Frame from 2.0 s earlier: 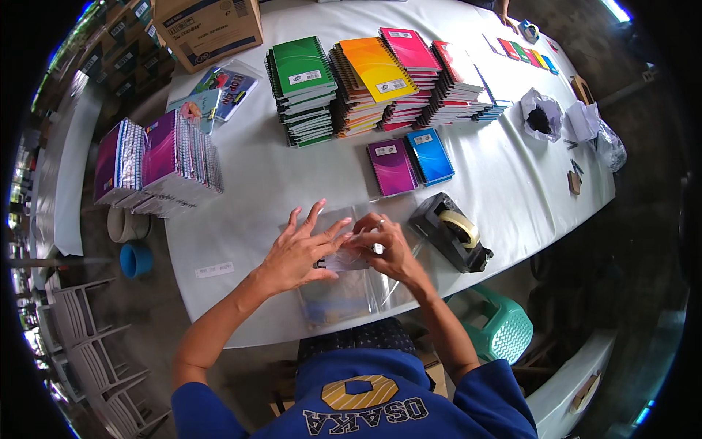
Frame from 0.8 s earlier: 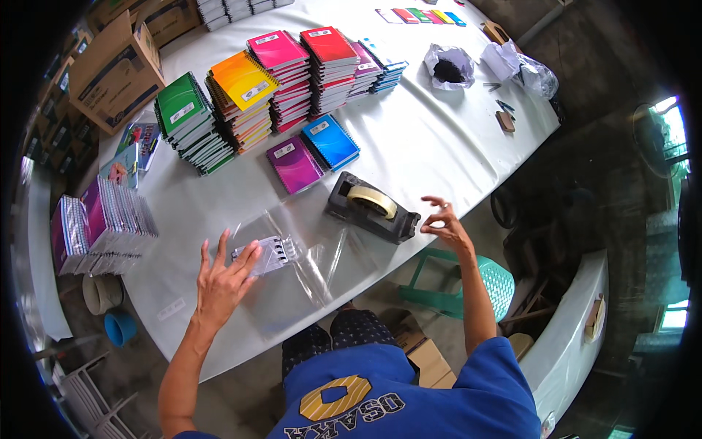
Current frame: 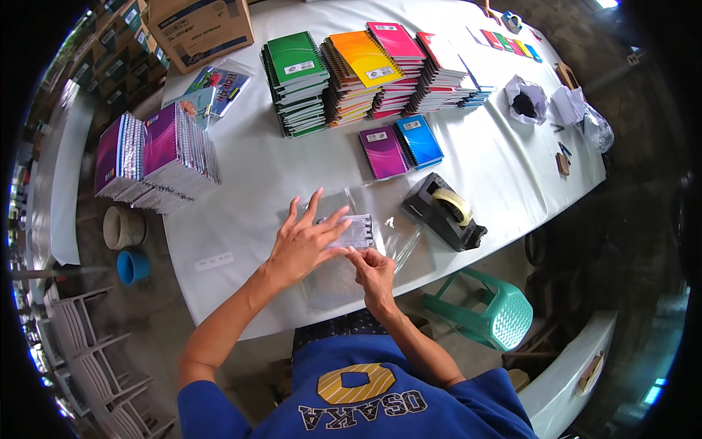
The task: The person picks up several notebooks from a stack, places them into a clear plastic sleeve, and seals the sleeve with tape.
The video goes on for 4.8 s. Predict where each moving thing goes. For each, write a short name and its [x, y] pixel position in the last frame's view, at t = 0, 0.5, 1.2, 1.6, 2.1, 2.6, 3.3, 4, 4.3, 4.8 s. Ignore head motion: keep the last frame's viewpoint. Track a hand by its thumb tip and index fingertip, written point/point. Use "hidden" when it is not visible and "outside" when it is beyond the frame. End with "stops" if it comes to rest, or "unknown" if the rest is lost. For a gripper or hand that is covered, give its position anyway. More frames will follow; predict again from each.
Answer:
plastic-wrapped purple notebook bundle: [347, 233] [348, 257] [152, 125] stops
stack of assorted spiral notebooks: hidden hidden hidden hidden hidden hidden [476, 141] [364, 174] [389, 179] [338, 191]
left hand: [336, 247]/[349, 216] [349, 282]/[366, 259] [112, 149]/[122, 145] [107, 148]/[117, 141] [92, 175]/[68, 162] [207, 148]/[174, 113] [479, 143]/[452, 114] [359, 165]/[367, 165] [352, 174]/[369, 168] [329, 182]/[335, 179]
right hand: [348, 249]/[347, 259] [370, 249]/[365, 247] [172, 126]/[194, 100] [171, 125]/[193, 104] [480, 85]/[476, 81] [454, 71]/[466, 78] [478, 131]/[468, 119] [441, 134]/[433, 127] [366, 164]/[355, 164] [370, 157]/[362, 159]

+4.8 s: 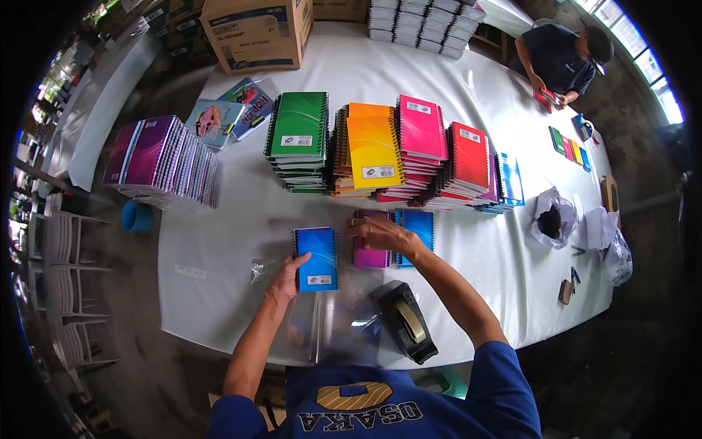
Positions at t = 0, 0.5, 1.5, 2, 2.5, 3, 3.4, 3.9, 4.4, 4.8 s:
stack of assorted spiral notebooks: [316, 260] [365, 257] [376, 252] [364, 256] [367, 242] [370, 250] [340, 249] [331, 245] [361, 248] [387, 237]
yellow spiral notebook: [374, 146] [374, 146] [374, 146] [385, 253] [367, 243] [363, 223] hidden hidden hidden hidden
pink spiral notebook: [421, 127] [421, 127] [421, 127] [421, 127] [422, 130] [391, 249] [339, 249] [341, 261] hidden hidden
green spiral notebook: [298, 124] [298, 124] [298, 124] [298, 124] [298, 124] [298, 124] [299, 123] [315, 241] [361, 247] [389, 236]
red spiral notebook: hidden hidden [472, 158] [472, 158] [472, 158] [472, 158] [472, 158] [472, 158] [470, 157] [458, 185]
left hand: [309, 251]/[320, 246] [330, 236]/[361, 235] [370, 239]/[379, 225] [327, 216]/[374, 215] [346, 220]/[371, 217] [343, 217]/[372, 218] [314, 234]/[334, 227] [280, 215]/[327, 211] [339, 220]/[369, 223] [366, 218]/[381, 212]
right hand: [359, 239]/[351, 238] [380, 251]/[362, 244] [407, 200]/[392, 183] [407, 215]/[401, 223] [430, 161]/[421, 137] [419, 220]/[412, 223] [323, 177]/[303, 164] [333, 187]/[321, 190] [450, 178]/[454, 149] [465, 220]/[457, 197]

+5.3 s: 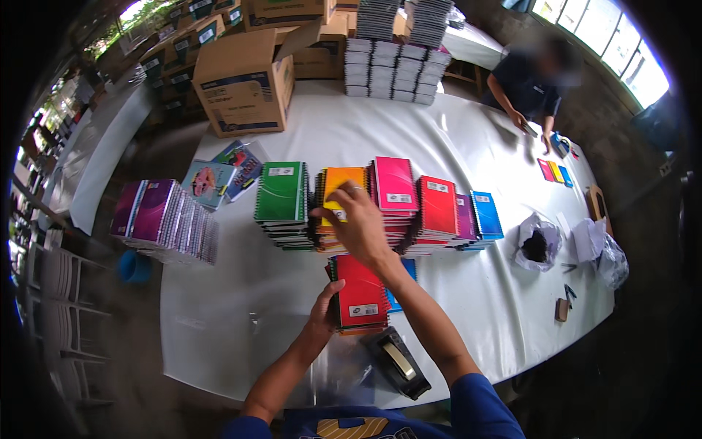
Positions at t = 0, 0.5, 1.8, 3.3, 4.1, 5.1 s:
stack of assorted spiral notebooks: [359, 292] [333, 293] [344, 299] [294, 355] stops
red spiral notebook: [360, 291] [333, 293] hidden hidden hidden hidden
left hand: [340, 280]/[354, 274] [296, 275]/[327, 266] [316, 285]/[340, 282] [291, 372]/[270, 319] [286, 367]/[279, 325] [293, 364]/[278, 333]
right hand: [321, 214]/[331, 201] [303, 251]/[286, 228] [492, 220]/[501, 222] [297, 376]/[308, 335] stops

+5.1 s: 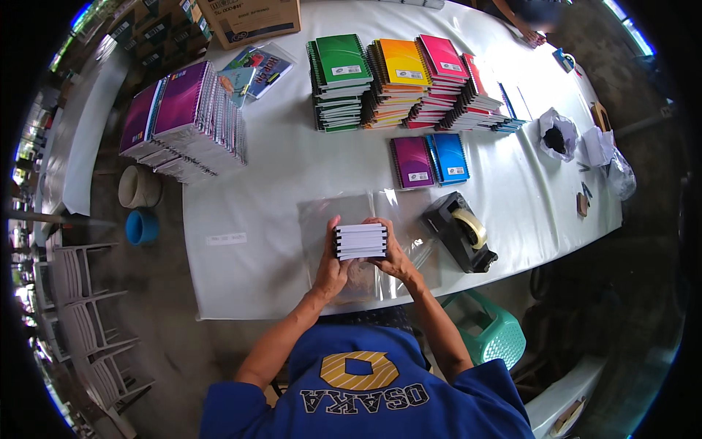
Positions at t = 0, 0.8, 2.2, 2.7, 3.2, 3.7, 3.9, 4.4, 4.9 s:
left hand: [355, 253]/[337, 218] [350, 261]/[337, 217] [356, 248]/[364, 191] [342, 271]/[344, 205] [351, 236]/[341, 214] [355, 231]/[349, 224] [352, 231]/[343, 223] [356, 232]/[340, 217] [355, 235]/[339, 216]
right hand: [357, 262]/[370, 221] [358, 262]/[371, 222] [359, 262]/[371, 223] [359, 262]/[369, 223] [368, 248]/[377, 220] [371, 238]/[379, 231] [367, 241]/[380, 233] [416, 261]/[438, 258] [428, 263]/[437, 265]

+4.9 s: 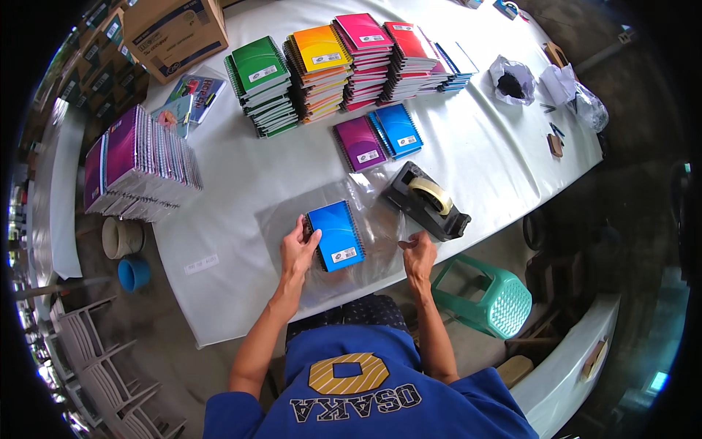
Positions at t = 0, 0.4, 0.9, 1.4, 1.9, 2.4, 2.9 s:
left hand: [319, 231]/[301, 217] [320, 232]/[301, 216] [323, 233]/[303, 215] [345, 232]/[301, 212] [334, 233]/[296, 217] [323, 235]/[295, 218] [324, 237]/[294, 221]
right hand: [401, 241]/[411, 241] [396, 236]/[401, 235] [368, 245]/[373, 242] [354, 275]/[346, 268] [358, 281]/[354, 274] [370, 279]/[359, 269] [358, 250]/[341, 244]

